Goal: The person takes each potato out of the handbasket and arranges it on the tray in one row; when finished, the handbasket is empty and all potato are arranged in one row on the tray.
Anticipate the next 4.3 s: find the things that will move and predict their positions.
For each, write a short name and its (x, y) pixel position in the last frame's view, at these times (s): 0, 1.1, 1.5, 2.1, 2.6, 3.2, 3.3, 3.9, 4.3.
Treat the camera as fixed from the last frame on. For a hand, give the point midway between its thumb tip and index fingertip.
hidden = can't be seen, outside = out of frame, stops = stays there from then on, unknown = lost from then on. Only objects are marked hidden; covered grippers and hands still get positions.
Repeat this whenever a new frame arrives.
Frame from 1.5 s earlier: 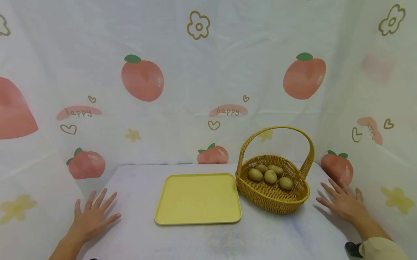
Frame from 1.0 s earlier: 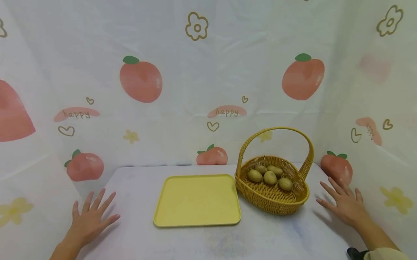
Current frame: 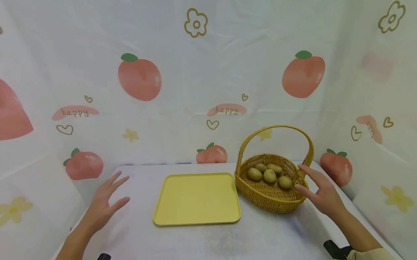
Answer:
yellow-brown potato: (254, 174) (254, 174) (254, 174) (254, 175) (253, 166) (246, 171) (242, 173) (202, 187) (179, 198)
left hand: (125, 188) (158, 196) (162, 204) (162, 206) (158, 209) stops
right hand: (298, 178) (253, 163) (245, 173) (249, 179) (249, 170) (241, 173) (236, 175) (197, 190) (173, 201)

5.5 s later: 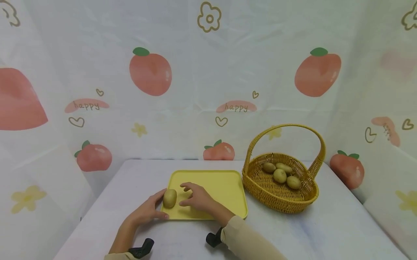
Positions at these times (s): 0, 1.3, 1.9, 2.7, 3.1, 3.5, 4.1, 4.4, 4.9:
yellow-brown potato: (280, 176) (280, 176) (280, 176) (273, 173) (273, 168) (262, 171) (227, 184) (210, 192) (185, 196)
right hand: (177, 197) (254, 160) (271, 172) (270, 176) (268, 172) (257, 175) (221, 186) (205, 195) (180, 198)

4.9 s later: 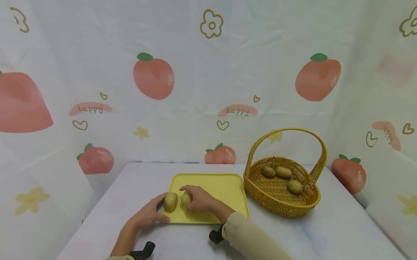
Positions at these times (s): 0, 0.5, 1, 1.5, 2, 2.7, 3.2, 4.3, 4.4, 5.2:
darker round potato: (268, 171) (268, 171) (268, 171) (268, 171) (268, 171) (268, 170) (267, 171) (267, 170) (267, 171) (245, 181)
right hand: (182, 201) (180, 202) (204, 194) (236, 183) (260, 172) (262, 170) (262, 177) (263, 172) (264, 172) (242, 182)

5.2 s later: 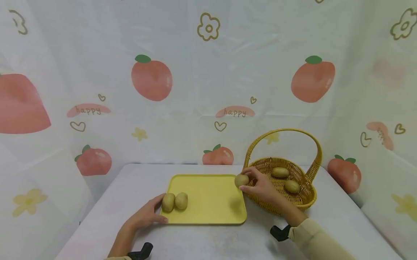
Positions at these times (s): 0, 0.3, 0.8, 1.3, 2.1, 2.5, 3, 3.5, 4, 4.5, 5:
darker round potato: (242, 181) (227, 182) (208, 191) (194, 202) stops
right hand: (239, 182) (224, 184) (204, 194) (191, 202) (192, 203) (197, 199) (221, 184) (255, 170) (269, 162) (274, 175) (272, 175)

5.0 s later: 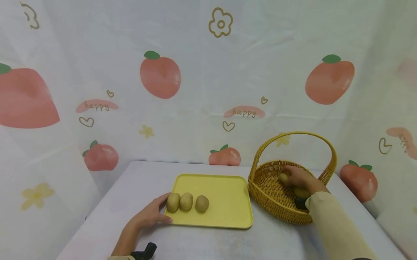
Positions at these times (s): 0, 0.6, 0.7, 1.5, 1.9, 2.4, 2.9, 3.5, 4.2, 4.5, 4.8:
oblong yellow-brown potato: (285, 178) (282, 170) (281, 172) (254, 188) (233, 199) (213, 204) (212, 204) (212, 205) (224, 212) stops
right hand: (281, 179) (277, 169) (275, 170) (248, 188) (227, 199) (208, 203) (207, 203) (207, 203) (227, 190) (243, 181) (263, 174)

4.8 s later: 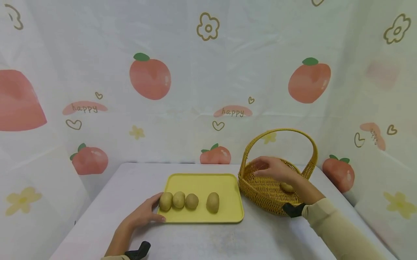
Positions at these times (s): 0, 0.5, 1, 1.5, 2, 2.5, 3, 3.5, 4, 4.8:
oblong yellow-brown potato: (213, 202) (213, 202) (213, 202) (213, 202) (213, 202) (213, 202) (213, 202) (213, 202) (209, 202) (204, 201)
yellow-brown potato: (287, 186) (287, 186) (287, 186) (284, 185) (278, 180) (265, 177) (250, 187) (231, 203) (222, 202) (215, 200)
right hand: (252, 170) (269, 173) (272, 179) (272, 186) (272, 182) (260, 178) (245, 189) (226, 205) (216, 204) (210, 201)

